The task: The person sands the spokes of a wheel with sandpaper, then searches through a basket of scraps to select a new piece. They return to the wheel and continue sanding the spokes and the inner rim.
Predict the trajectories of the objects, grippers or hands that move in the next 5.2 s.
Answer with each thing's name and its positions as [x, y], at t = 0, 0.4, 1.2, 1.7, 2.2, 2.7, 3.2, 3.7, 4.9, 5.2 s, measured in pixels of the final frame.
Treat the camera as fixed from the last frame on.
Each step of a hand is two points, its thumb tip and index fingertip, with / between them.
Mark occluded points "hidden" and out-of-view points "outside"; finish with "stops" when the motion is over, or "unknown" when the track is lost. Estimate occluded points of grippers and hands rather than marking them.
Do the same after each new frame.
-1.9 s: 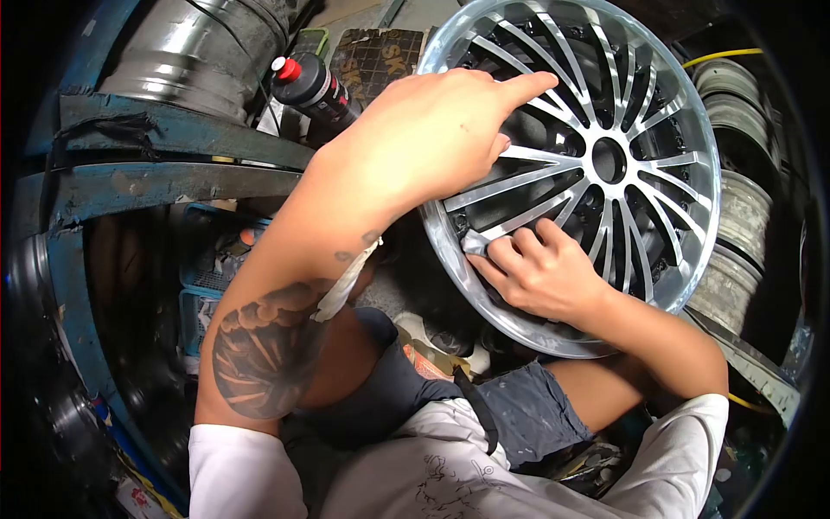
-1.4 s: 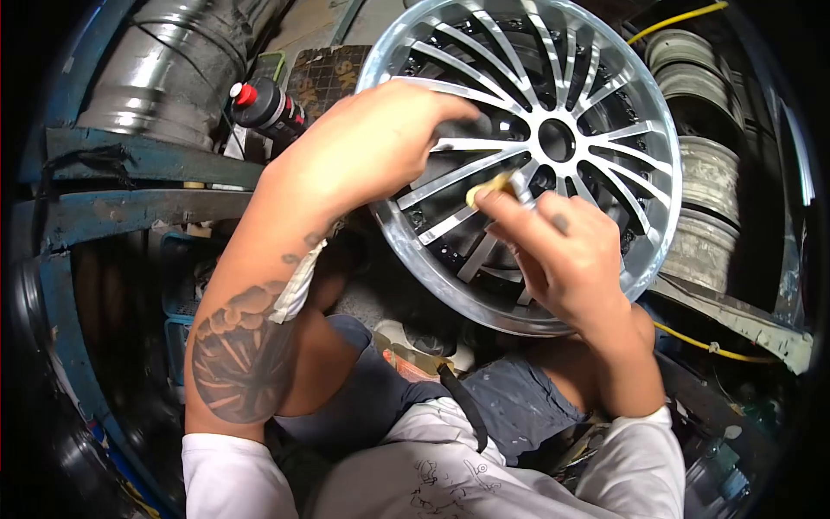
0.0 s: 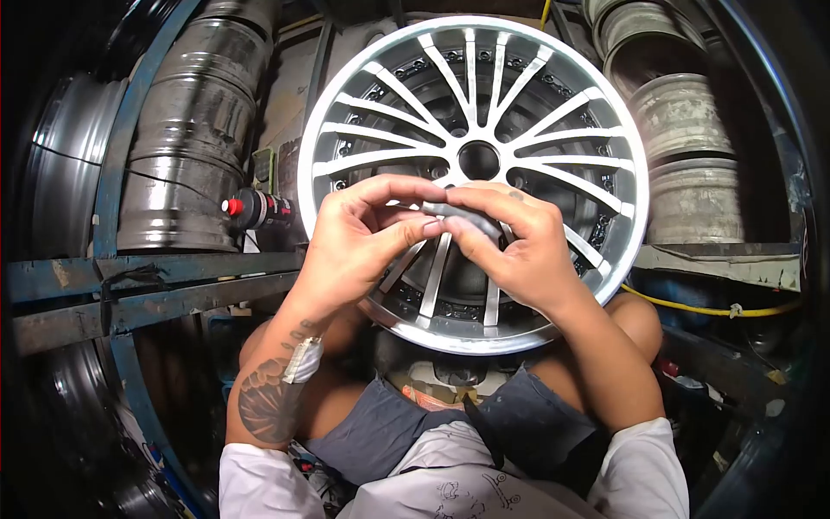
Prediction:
small piece of gray sandpaper with yellow backing: [456, 215] [451, 233] [457, 231] [447, 227] [446, 208] [428, 219] [428, 210] [393, 242] [382, 292] [381, 289]
left hand: [434, 222]/[434, 185] [435, 210]/[438, 195] [447, 224]/[444, 213] [441, 214]/[432, 181] [437, 225]/[410, 163] [420, 229]/[402, 183] [419, 219]/[408, 194] [388, 250]/[392, 203] [316, 227]/[304, 185] [317, 231]/[306, 187]
right hand: [451, 233]/[450, 198] [458, 211]/[452, 205] [471, 214]/[454, 207] [465, 223]/[458, 207] [465, 224]/[469, 212] [436, 237]/[437, 215] [433, 230]/[436, 228] [400, 257]/[401, 248] [393, 297]/[390, 291] [391, 296]/[391, 291]

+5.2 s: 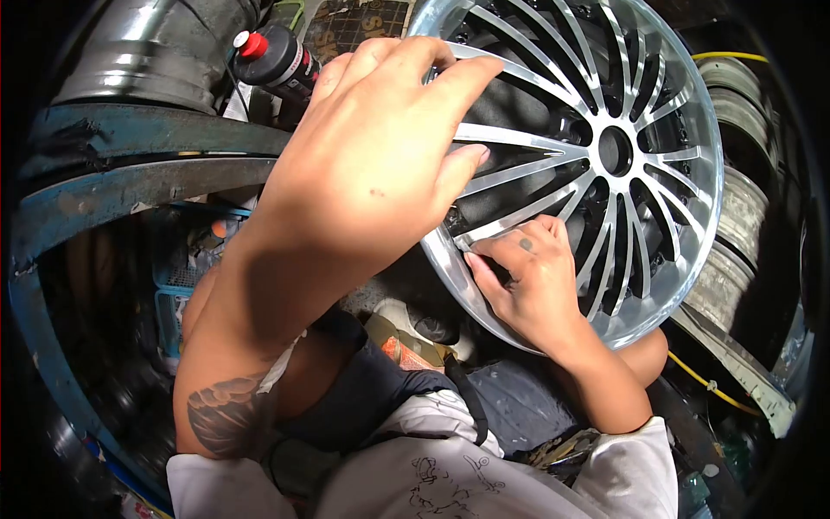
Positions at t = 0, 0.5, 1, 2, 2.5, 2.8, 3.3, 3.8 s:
left hand: [460, 142]/[492, 65] [448, 133]/[480, 61] [437, 130]/[467, 64] [437, 137]/[467, 88] [434, 137]/[467, 87] [436, 143]/[468, 94] [440, 143]/[476, 95] [440, 140]/[475, 97]

